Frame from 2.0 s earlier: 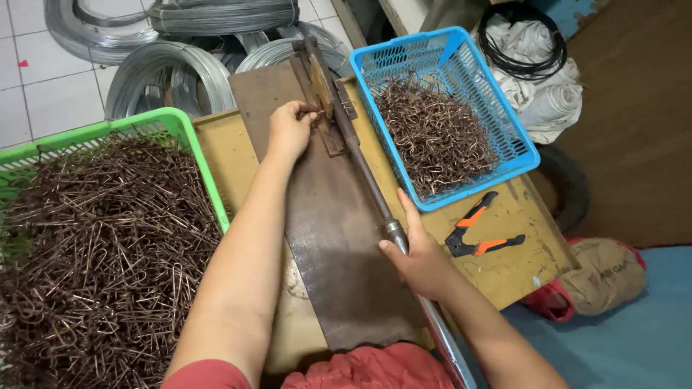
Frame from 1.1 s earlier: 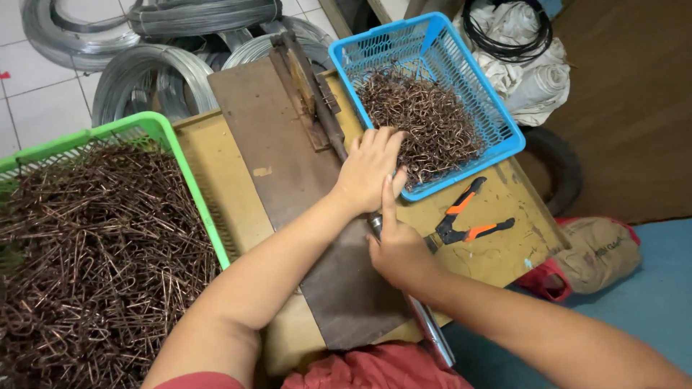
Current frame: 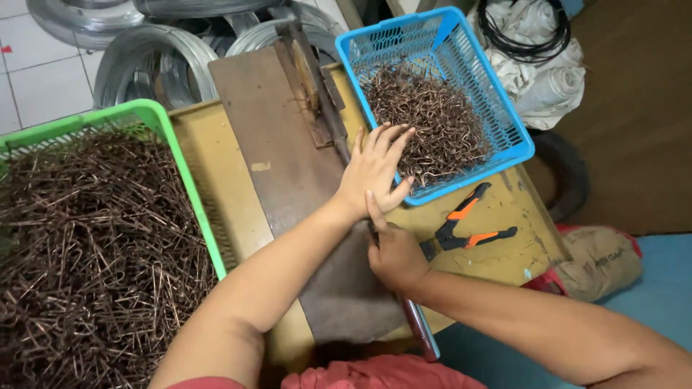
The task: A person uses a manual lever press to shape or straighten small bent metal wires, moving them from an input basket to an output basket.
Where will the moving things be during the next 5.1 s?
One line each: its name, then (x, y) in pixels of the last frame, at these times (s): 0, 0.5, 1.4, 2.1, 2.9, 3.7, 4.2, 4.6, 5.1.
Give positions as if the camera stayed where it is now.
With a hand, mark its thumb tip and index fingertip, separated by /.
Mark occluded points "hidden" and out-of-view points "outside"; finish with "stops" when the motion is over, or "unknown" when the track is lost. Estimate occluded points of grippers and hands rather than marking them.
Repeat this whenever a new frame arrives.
long metal press lever: (373, 225) (374, 223) (392, 199) (377, 223) stops
small bent copper wire: (309, 106) (309, 106) (303, 105) (322, 149) hidden hidden hidden hidden hidden
left hand: (411, 181)/(414, 129) (285, 109)/(253, 88) (296, 105)/(300, 105) (314, 137)/(314, 140) (419, 81)/(394, 84) (203, 220)/(184, 193) (167, 212)/(154, 192) (150, 189)/(142, 181) (183, 201)/(176, 183)
right hand: (371, 241)/(368, 200) (368, 238)/(375, 185) (385, 220)/(402, 160) (368, 241)/(383, 191) (363, 244)/(373, 199) (360, 241)/(369, 201) (367, 239)/(375, 200) stops

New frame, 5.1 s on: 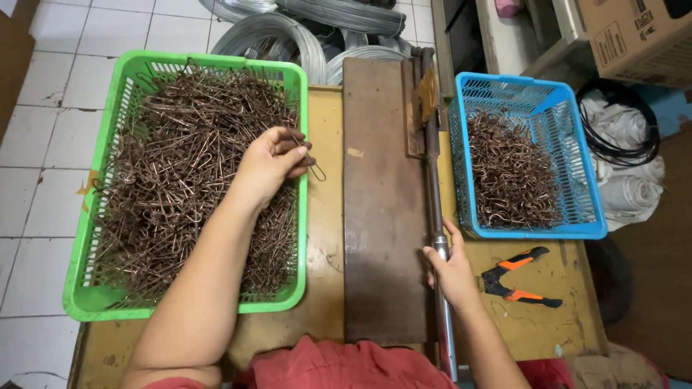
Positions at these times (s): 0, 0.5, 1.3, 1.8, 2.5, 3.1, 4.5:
long metal press lever: (439, 241) (442, 239) (479, 212) (473, 216) (453, 229) (450, 229) (440, 233)
small bent copper wire: (310, 163) (347, 179) (395, 109) (403, 118) (412, 115) (427, 117) (427, 117)
left hand: (304, 151)/(302, 135) (345, 170)/(342, 155) (412, 106)/(398, 105) (402, 113)/(404, 120) (409, 109)/(403, 112) (494, 196)/(502, 162) (478, 193)/(490, 165)
right hand: (427, 249)/(444, 219) (430, 249)/(453, 215) (471, 225)/(489, 181) (465, 227)/(485, 185) (440, 241)/(470, 204) (442, 244)/(479, 198) (432, 242)/(456, 201)

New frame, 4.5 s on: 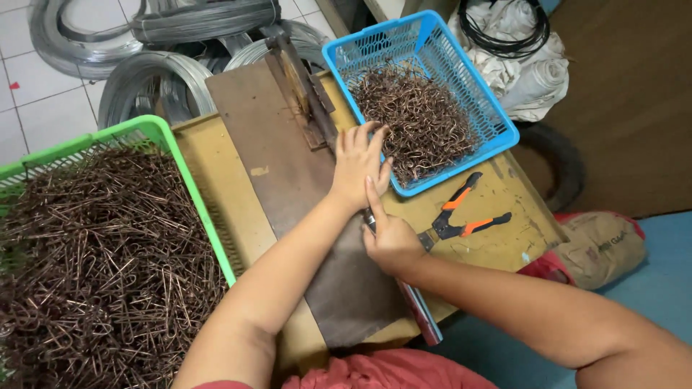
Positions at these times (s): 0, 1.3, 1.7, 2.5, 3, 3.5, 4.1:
long metal press lever: (369, 216) (383, 180) (376, 215) (368, 222) (367, 226) (365, 224) (371, 218)
small bent copper wire: (303, 115) (297, 129) (301, 133) (350, 143) (419, 91) hidden hidden
left hand: (388, 161)/(386, 129) (297, 131)/(299, 129) (295, 129)/(296, 136) (360, 152)/(362, 140) (421, 97)/(429, 88) (340, 217)/(333, 190) (162, 218)/(159, 200)
right hand: (363, 230)/(367, 181) (373, 197)/(388, 135) (363, 234)/(378, 182) (352, 237)/(357, 197) (359, 237)/(361, 204) (344, 236)/(354, 202) (359, 229)/(364, 200)

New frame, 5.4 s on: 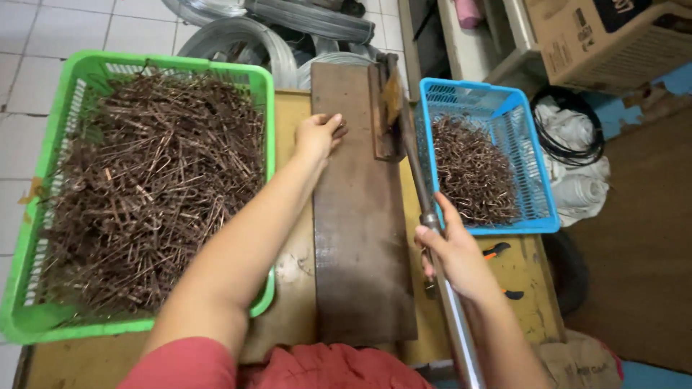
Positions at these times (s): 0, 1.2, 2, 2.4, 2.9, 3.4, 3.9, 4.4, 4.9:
long metal press lever: (429, 220) (424, 223) (414, 229) (415, 229) (411, 232) stops
small bent copper wire: (341, 128) (380, 121) (386, 123) stops
left hand: (343, 114)/(336, 114) (381, 111)/(376, 113) (435, 146)/(442, 131) (454, 190)/(461, 170) (449, 184)/(457, 166) (459, 197)/(464, 178) (468, 209)/(474, 173) (453, 197)/(465, 165) (371, 131)/(369, 102)
right hand: (419, 228)/(438, 194) (410, 230)/(433, 196) (399, 242)/(437, 208) (403, 238)/(463, 201) (400, 240)/(449, 204) (403, 242)/(424, 205) stops

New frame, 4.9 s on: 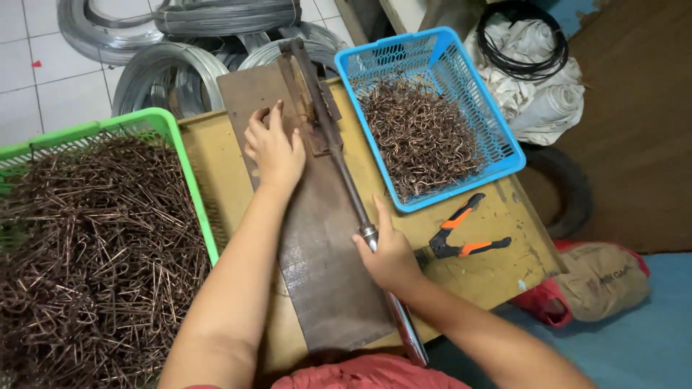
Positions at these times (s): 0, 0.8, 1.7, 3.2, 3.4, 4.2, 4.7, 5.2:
long metal press lever: (368, 232) (380, 198) (375, 199) (366, 231) stops
small bent copper wire: (310, 120) (301, 123) (298, 127) (322, 152) (325, 142) hidden hidden hidden
left hand: (296, 134)/(280, 105) (296, 125)/(297, 123) (291, 125)/(294, 123) (324, 144)/(313, 138) (328, 151)/(325, 128) (337, 158)/(333, 151) (364, 158)/(352, 142) (365, 165)/(356, 163)
right hand: (356, 243)/(375, 196) (362, 207)/(370, 218) (363, 203)/(367, 214) (353, 248)/(367, 225) stops

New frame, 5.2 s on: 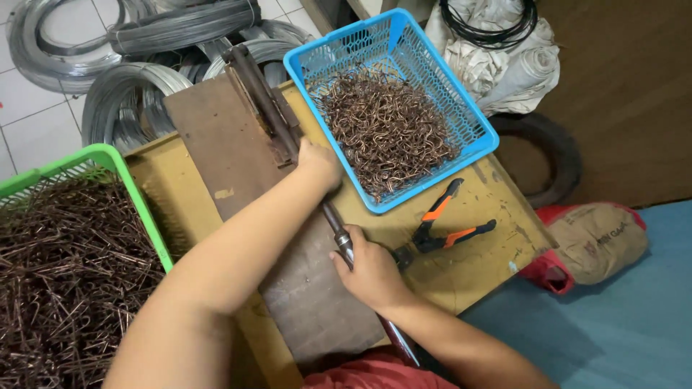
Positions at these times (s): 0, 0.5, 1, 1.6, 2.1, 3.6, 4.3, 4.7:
long metal press lever: (342, 238) (342, 235) (343, 239) (347, 234) (344, 231) (343, 234) (340, 234) (344, 221)
small bent copper wire: hidden hidden hidden hidden hidden (161, 216) (193, 220) (242, 141)
left hand: (337, 164)/(328, 162) (351, 110)/(355, 89) (340, 275)/(333, 216) (148, 263)/(141, 238) (144, 244)/(137, 241) (150, 220)/(175, 205) (192, 218)/(197, 204) (228, 125)/(220, 125)
right hand: (334, 254)/(344, 233) (333, 253)/(344, 230) (338, 263)/(339, 232) (331, 250)/(347, 227) (328, 251)/(345, 227) (328, 251)/(344, 230) (325, 253)/(343, 230) (343, 247)/(348, 191)

